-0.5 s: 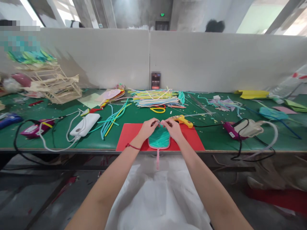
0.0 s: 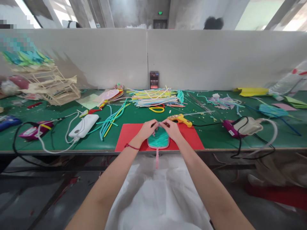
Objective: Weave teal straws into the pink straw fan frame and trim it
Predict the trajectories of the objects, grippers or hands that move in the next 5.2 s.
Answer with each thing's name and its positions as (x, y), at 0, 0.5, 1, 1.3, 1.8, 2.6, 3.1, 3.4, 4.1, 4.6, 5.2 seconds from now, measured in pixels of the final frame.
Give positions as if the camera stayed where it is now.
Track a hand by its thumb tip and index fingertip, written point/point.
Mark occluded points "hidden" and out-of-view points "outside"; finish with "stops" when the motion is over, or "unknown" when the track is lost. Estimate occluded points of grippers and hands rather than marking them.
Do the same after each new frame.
small pink pipe cleaner flower decoration: (159, 124) (159, 123) (158, 124) (159, 125) (158, 124) (158, 123) (158, 124) (158, 124) (157, 124) (155, 123) (153, 122)
left hand: (158, 124)/(158, 128) (158, 124)/(158, 126) (157, 124)/(158, 126) (157, 123)/(158, 126) (156, 123)/(157, 127) (156, 122)/(155, 127) (156, 123)/(155, 127) (156, 123)/(155, 127) (155, 123)/(155, 127) (154, 124)/(155, 127) (152, 119)/(154, 124)
right hand: (160, 122)/(160, 126) (160, 123)/(160, 121) (160, 123)/(160, 124) (160, 123)/(160, 125) (160, 124)/(160, 125) (159, 124)/(157, 123) (160, 124)/(157, 126) (160, 124)/(156, 126) (159, 124)/(156, 126) (158, 124)/(156, 124) (185, 118)/(188, 120)

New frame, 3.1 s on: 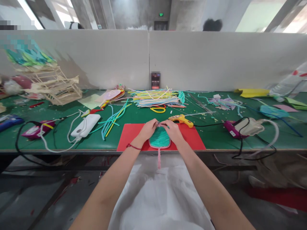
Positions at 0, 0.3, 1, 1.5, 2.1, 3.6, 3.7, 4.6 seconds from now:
small pink pipe cleaner flower decoration: (159, 124) (159, 124) (159, 124) (157, 123) (155, 122) (155, 124) (155, 123) (160, 131)
red rectangular mat: (161, 137) (161, 137) (161, 137) (161, 137) (161, 137) (161, 137) (161, 137) (155, 134)
left hand: (158, 123)/(157, 127) (158, 123)/(157, 127) (157, 123)/(157, 127) (155, 124)/(157, 127) (154, 119)/(155, 124) (153, 122)/(155, 124) (153, 122)/(154, 124) (158, 130)/(162, 131)
right hand: (162, 124)/(158, 126) (161, 124)/(158, 126) (161, 124)/(157, 126) (160, 124)/(157, 124) (187, 118)/(190, 120) (177, 122)/(182, 117) (178, 123)/(182, 118) (178, 123)/(185, 119)

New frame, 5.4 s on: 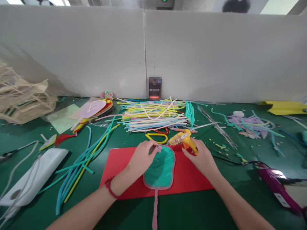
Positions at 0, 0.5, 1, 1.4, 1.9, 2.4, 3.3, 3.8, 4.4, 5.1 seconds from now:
small pink pipe cleaner flower decoration: (158, 148) (152, 144) (156, 147) (153, 146) (154, 144) (154, 144) (158, 149) (151, 154) (156, 157) (158, 157)
yellow hot glue gun: (185, 139) (185, 140) (187, 141) (186, 141) (184, 142) (185, 142) (191, 139) (193, 137) (196, 135) (193, 136)
left hand: (158, 148)/(158, 150) (152, 143)/(153, 146) (155, 145)/(157, 148) (153, 143)/(154, 147) (154, 142)/(154, 145) (154, 142)/(155, 146) (158, 146)/(159, 150) (156, 145)/(156, 148) (159, 149)/(159, 150) (162, 149)/(162, 150)
right hand: (183, 148)/(188, 138) (184, 148)/(189, 140) (187, 149)/(191, 142) (186, 150)/(189, 142) (187, 151)/(187, 142) (188, 151)/(188, 141) (192, 149)/(194, 139) (191, 146)/(194, 139) (191, 146)/(195, 141) (189, 146)/(194, 142)

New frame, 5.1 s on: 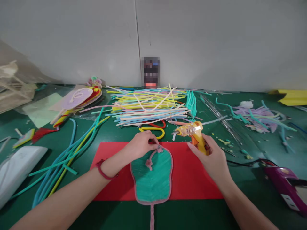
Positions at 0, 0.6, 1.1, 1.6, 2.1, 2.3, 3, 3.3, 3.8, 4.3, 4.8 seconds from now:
small pink pipe cleaner flower decoration: (153, 155) (157, 151) (160, 149) (160, 150) (159, 149) (158, 149) (151, 154) (152, 155) (151, 151) stops
left hand: (158, 146)/(157, 146) (156, 157)/(161, 149) (160, 173)/(163, 153) (158, 173)/(162, 153) (158, 171)/(162, 154) (158, 171)/(161, 155) (148, 153)/(149, 152) (150, 162)/(145, 166) (143, 155)/(142, 157) (144, 158)/(146, 158) (142, 162)/(146, 160)
right hand: (189, 143)/(194, 137) (190, 143)/(195, 136) (193, 140)/(199, 136) (190, 141)/(196, 135) (174, 162)/(166, 156) (168, 160)/(162, 154) (166, 161)/(159, 152) (166, 161)/(157, 152) (167, 161)/(158, 154) stops

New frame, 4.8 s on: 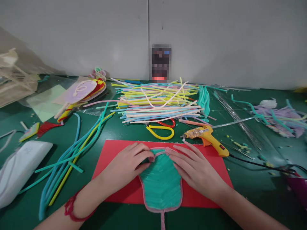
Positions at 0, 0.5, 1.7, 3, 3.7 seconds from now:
small pink pipe cleaner flower decoration: (159, 154) (159, 151) (157, 155) (160, 165) (161, 164)
left hand: (150, 163)/(154, 161) (147, 165)/(153, 162) (151, 161)/(151, 156) (150, 162)/(152, 156) (149, 161)/(153, 159)

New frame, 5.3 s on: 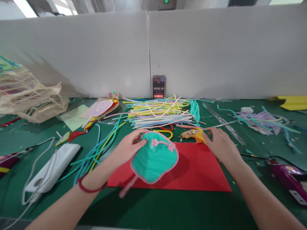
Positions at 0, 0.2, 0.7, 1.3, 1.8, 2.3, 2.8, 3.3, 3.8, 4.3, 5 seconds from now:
teal fan with pink frame: (154, 157) (149, 159) (150, 149) (150, 146) stops
small pink pipe cleaner flower decoration: (163, 143) (163, 143) (163, 143) (157, 152) (158, 151) (158, 150) (156, 146) (158, 150) stops
yellow hot glue gun: (198, 135) (198, 134) (201, 131) (189, 136) (179, 141) (194, 131) (173, 144) (176, 144) stops
left hand: (148, 141)/(152, 136) (156, 141)/(163, 139) (165, 137)/(169, 139) (154, 163)/(155, 161) (153, 161)/(152, 159) (151, 160)/(151, 158) (151, 160)/(150, 158) stops
right hand: (203, 134)/(204, 132) (199, 136)/(202, 138) (203, 131)/(206, 134) (190, 141)/(193, 138) (178, 151)/(185, 143) (191, 143)/(198, 132) (175, 156)/(180, 144) (180, 153)/(181, 145) (181, 153)/(181, 145) (182, 153)/(180, 145) (180, 154)/(183, 143)

